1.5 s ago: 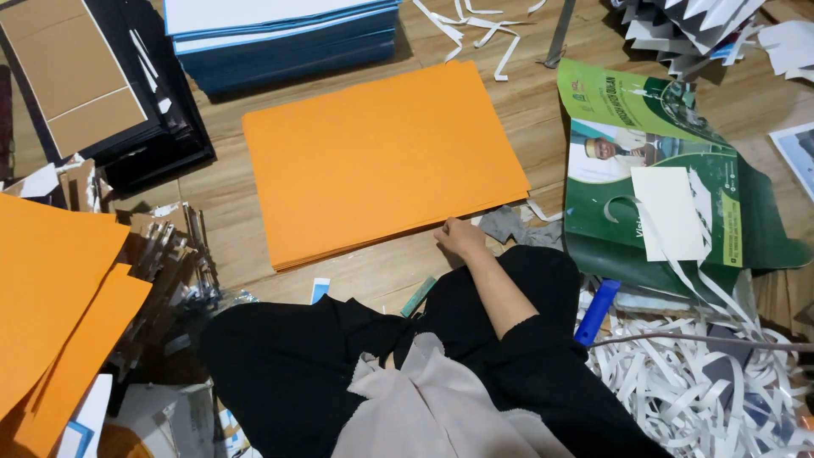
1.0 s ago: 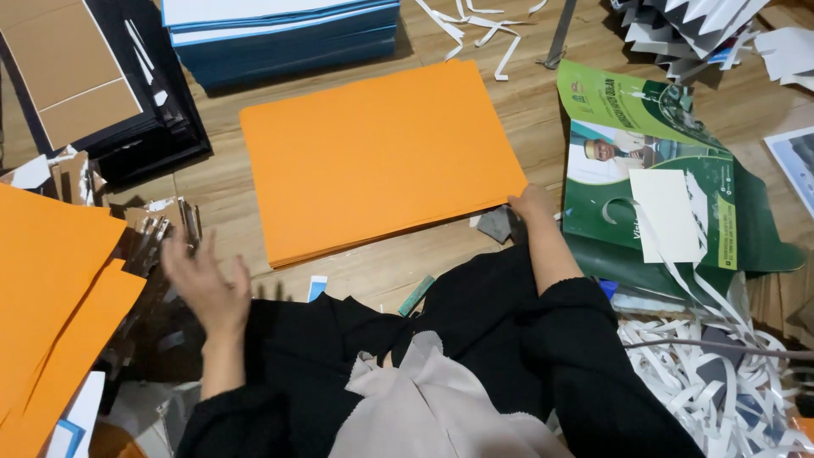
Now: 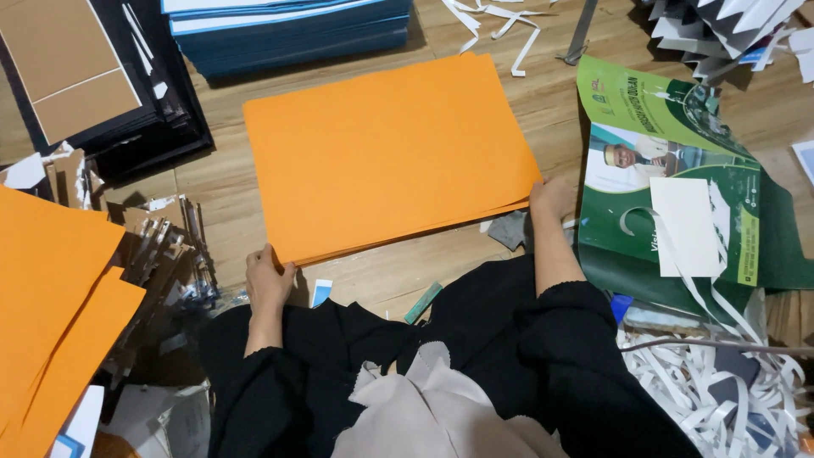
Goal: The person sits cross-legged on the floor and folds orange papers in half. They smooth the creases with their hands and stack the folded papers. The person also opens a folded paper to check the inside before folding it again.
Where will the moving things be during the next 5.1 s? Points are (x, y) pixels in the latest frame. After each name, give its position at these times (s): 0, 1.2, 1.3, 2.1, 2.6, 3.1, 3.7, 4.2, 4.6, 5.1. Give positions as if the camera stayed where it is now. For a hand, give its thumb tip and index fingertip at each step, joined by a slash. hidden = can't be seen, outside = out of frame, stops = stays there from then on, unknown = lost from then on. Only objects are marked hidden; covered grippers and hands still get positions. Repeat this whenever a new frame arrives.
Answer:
orange printed paper sheet: (392, 155) (382, 164) (371, 167) (377, 161) (359, 163) (352, 153) (356, 156) (366, 159) (358, 170) (365, 174)
left hand: (292, 265)/(267, 247) (246, 266)/(218, 243) (166, 273)/(134, 247) (372, 242)/(370, 240) (328, 247)/(327, 249) (329, 248)/(318, 231) (326, 252)/(317, 234) (418, 319)/(410, 329) (418, 325)/(401, 338) (429, 342)/(402, 345)
right hand: (539, 185)/(543, 187) (481, 198)/(484, 192) (468, 202)/(467, 198) (384, 273)/(389, 263) (402, 240)/(406, 213) (405, 230)/(410, 206) (405, 233)/(411, 201) (410, 233)/(420, 200) (401, 258)/(404, 224) (412, 260)/(417, 226)

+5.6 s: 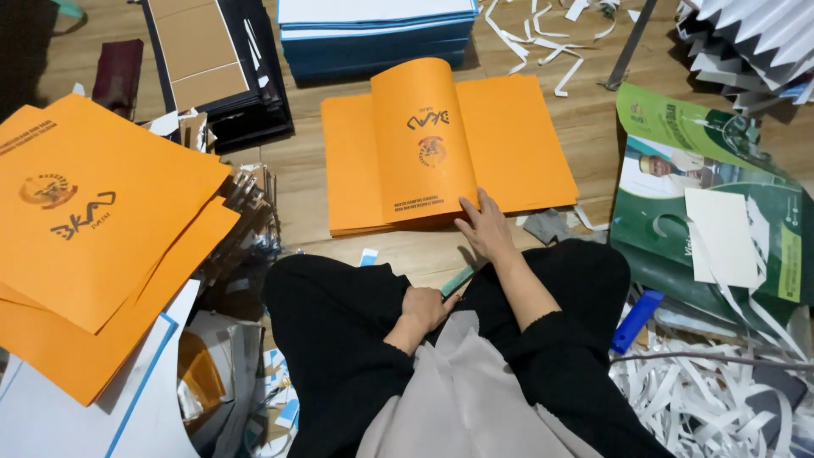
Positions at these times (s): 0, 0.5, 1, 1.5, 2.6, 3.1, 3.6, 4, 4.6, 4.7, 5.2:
orange printed paper sheet: (421, 144) (402, 134) (395, 133) (391, 123) (397, 118) (397, 120) (399, 119) (399, 120) (403, 118) (405, 121) (413, 132)
left hand: (459, 298)/(434, 307) (369, 234)/(365, 227) (359, 225)/(364, 214) (339, 221)/(340, 210) (357, 218)/(364, 205) (353, 223)/(364, 205) (357, 222)/(368, 213) (359, 223)/(370, 215) (375, 228)/(384, 213) (381, 232)/(387, 219) (330, 203)/(325, 178)
right hand: (456, 217)/(462, 198) (452, 218)/(457, 204) (458, 205)/(459, 202) (449, 191)/(460, 164) (447, 188)/(465, 158) (445, 191)/(460, 162) (449, 191)/(464, 162) (451, 192)/(465, 162) (451, 192)/(466, 161) (454, 188)/(469, 160) (493, 185)/(515, 165)

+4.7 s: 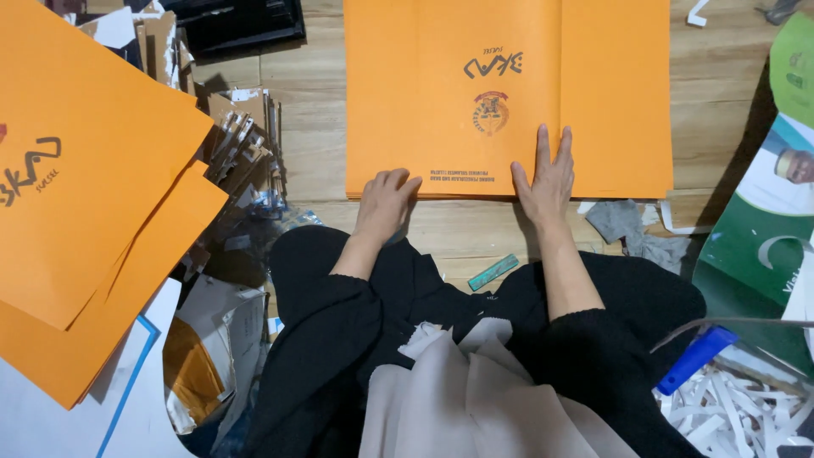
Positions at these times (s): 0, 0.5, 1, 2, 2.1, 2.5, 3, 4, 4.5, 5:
orange printed paper sheet: (474, 98) (367, 102) stops
folded orange printed folder: (61, 150) (61, 150) (3, 144) (179, 48) (283, 120) (434, 276) (428, 136) (457, 91) (477, 91) (478, 95)
left hand: (409, 198)/(419, 183) (349, 190)/(345, 161) (219, 156)/(140, 147) outside (7, 382)/(25, 310) (280, 233)/(287, 233) (258, 153)/(315, 148) (359, 170)/(363, 160) (382, 173)/(386, 160) (388, 177)/(389, 157)
right hand: (513, 162)/(542, 127) (569, 175)/(607, 151) (564, 185)/(593, 164) (607, 195)/(615, 172) (612, 193)/(613, 168) (539, 230)/(501, 256) (508, 215)/(513, 191) (521, 139)/(530, 125) (541, 134)/(550, 121) (541, 137)/(548, 123)

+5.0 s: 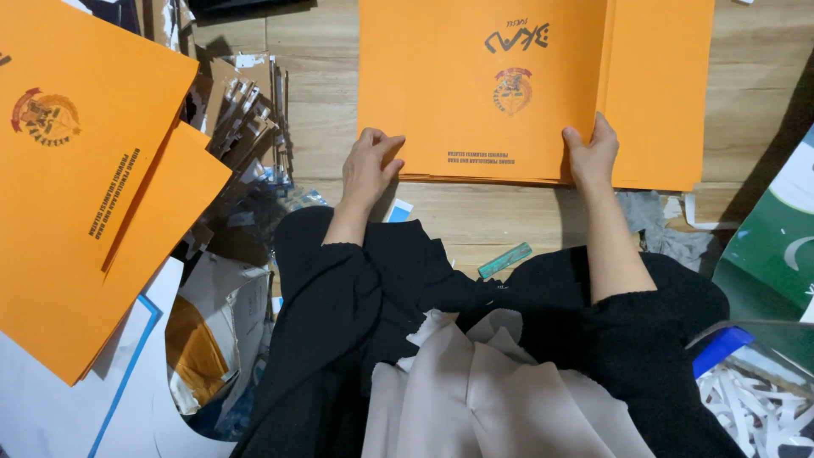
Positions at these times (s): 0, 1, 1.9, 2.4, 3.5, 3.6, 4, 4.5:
right hand: (565, 128)/(575, 112) (564, 130)/(575, 113) (577, 122)/(586, 111) (587, 112)/(596, 102) (575, 126)/(583, 112) stops

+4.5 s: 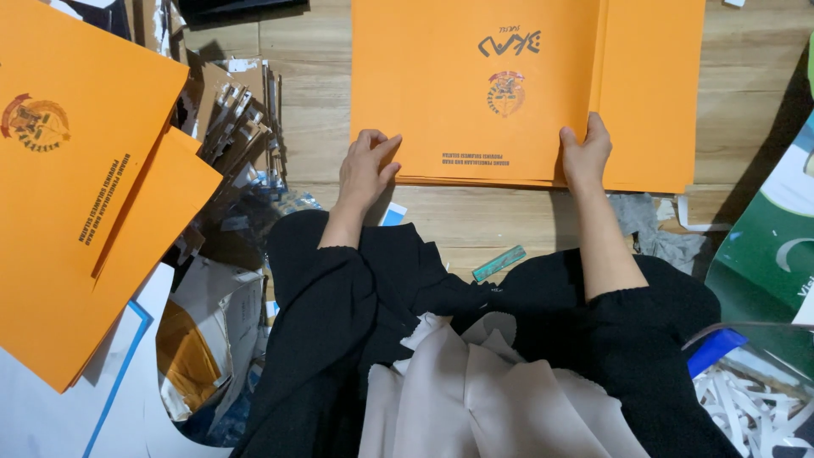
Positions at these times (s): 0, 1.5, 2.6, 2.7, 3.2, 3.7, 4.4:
left hand: (398, 166)/(398, 141) (414, 174)/(411, 153) (398, 158)/(400, 131) (398, 158)/(400, 131) (398, 156)/(400, 128) (399, 156)/(400, 127) (421, 167)/(411, 159)

